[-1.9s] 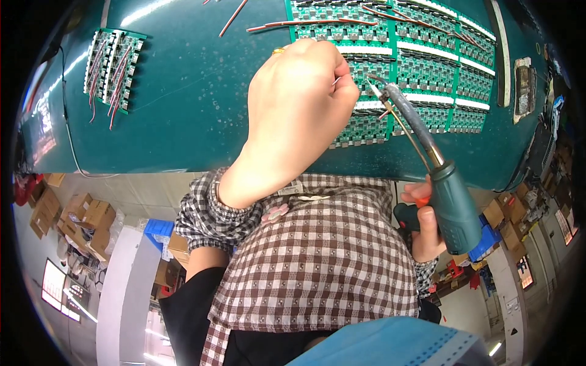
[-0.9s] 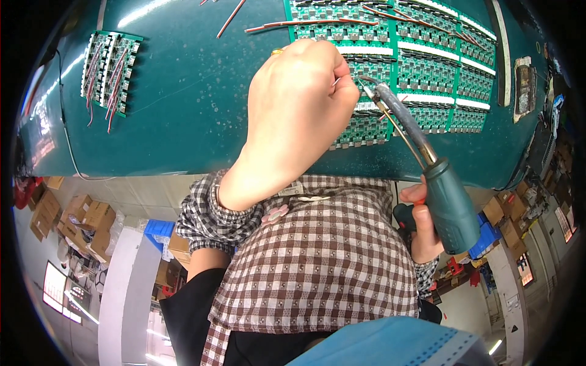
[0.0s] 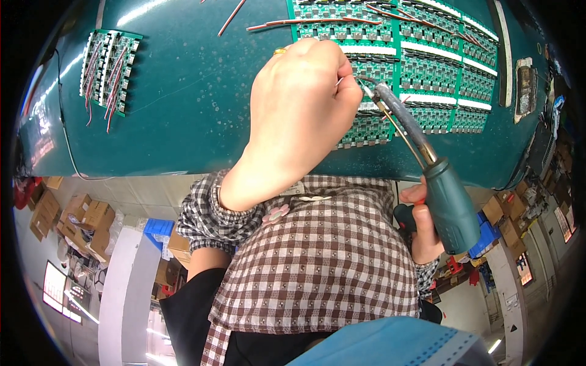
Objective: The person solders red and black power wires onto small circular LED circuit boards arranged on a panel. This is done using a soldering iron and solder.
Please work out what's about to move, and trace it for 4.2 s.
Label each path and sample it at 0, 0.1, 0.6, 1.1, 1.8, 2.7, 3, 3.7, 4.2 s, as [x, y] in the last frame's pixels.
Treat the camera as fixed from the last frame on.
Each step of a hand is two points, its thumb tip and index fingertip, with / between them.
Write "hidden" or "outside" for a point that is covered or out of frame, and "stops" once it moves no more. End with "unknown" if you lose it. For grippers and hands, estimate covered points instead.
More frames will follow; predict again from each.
green soldering gun: [442, 182] [442, 182] [445, 184] [445, 183] [530, 179] [453, 185] [452, 183] [458, 186] [451, 187]
short red, black and white wire: [340, 81] [340, 81] [340, 82] [338, 80] [297, 79] [343, 83] stops
left hand: [341, 78]/[339, 73] [342, 77]/[340, 73] [342, 79]/[340, 75] [340, 77]/[338, 73] [305, 77]/[302, 76] [344, 79]/[343, 77] stops
right hand: [413, 208]/[423, 174] [412, 208]/[422, 174] [412, 208]/[424, 174] [415, 208]/[427, 173] [521, 216]/[523, 204] [429, 211]/[432, 179] stops

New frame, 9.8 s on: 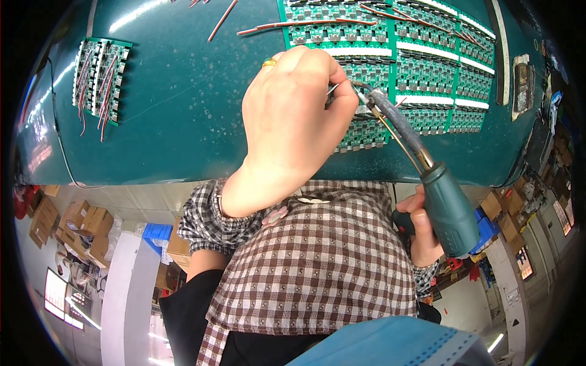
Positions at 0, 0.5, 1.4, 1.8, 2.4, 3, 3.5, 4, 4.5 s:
green soldering gun: [440, 187] [447, 189] [493, 173] [487, 169] [530, 169] [486, 184] [471, 187] [452, 186] [446, 185]
short red, black and white wire: [333, 89] [333, 89] [282, 84] [256, 84] hidden hidden hidden hidden hidden
short red, black and white wire: [385, 117] [385, 117] [385, 117] [374, 93] [320, 76] [333, 84] [336, 81] [353, 76] [356, 77]
right hand: [411, 212]/[421, 179] [419, 214]/[430, 183] [485, 194]/[472, 166] [479, 190]/[468, 163] [520, 178]/[515, 164] [471, 211]/[466, 169] [454, 213]/[454, 171] [429, 213]/[433, 177] [420, 211]/[425, 177]

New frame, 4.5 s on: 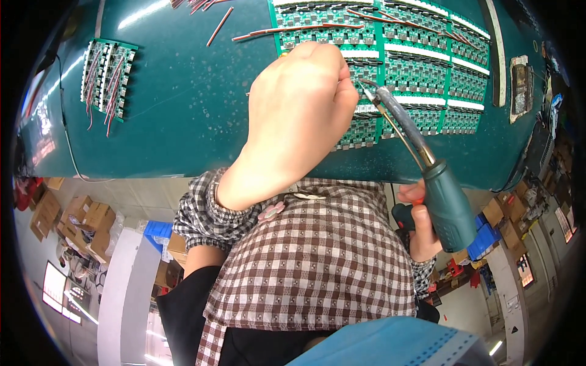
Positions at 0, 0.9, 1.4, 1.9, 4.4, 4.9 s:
short red, black and white wire: [351, 78] [351, 79] [351, 80] [350, 80] [339, 84] [339, 84]

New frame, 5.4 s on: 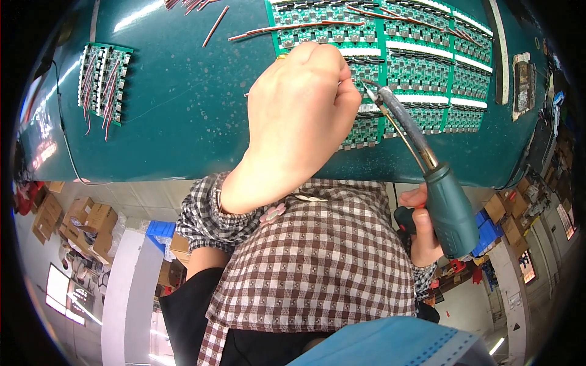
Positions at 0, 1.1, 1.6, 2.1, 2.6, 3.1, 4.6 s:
green soldering gun: [443, 187] [440, 186] [438, 185] [444, 188] [483, 180] [509, 171] [501, 187]
short red, black and white wire: [342, 83] [344, 84] [343, 85] [343, 86] [319, 79] [319, 79] hidden
short red, black and white wire: [215, 27] [215, 27] [215, 27] [215, 27] [215, 27] [219, 31] [338, 74]
right hand: [414, 211]/[423, 179] [409, 212]/[417, 181] [409, 211]/[416, 181] [417, 212]/[426, 182] [470, 203]/[461, 171] [500, 189]/[487, 162] [487, 212]/[483, 175]

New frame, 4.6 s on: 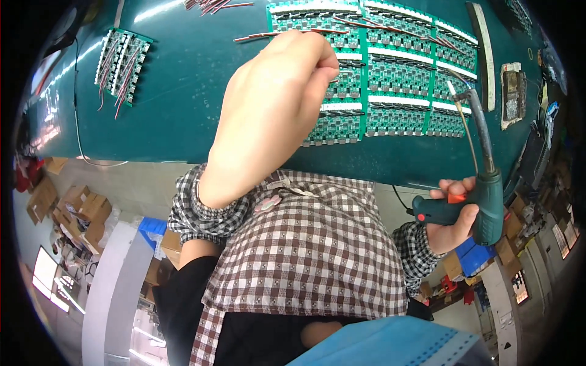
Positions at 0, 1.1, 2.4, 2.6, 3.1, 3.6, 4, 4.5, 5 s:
green soldering gun: [489, 187] [447, 187] [432, 184] [431, 184] [432, 184] [432, 184] [438, 187] stops
short red, black and white wire: [335, 77] [339, 84] [352, 80] stops
left hand: [325, 74]/[324, 65] [338, 81]/[336, 79] [340, 82]/[337, 80] stops
right hand: [476, 210]/[471, 176] [428, 210]/[427, 179] [403, 205]/[413, 178] [402, 206]/[413, 179] [401, 206]/[413, 180] [401, 207]/[414, 181] [406, 208]/[420, 182] stops

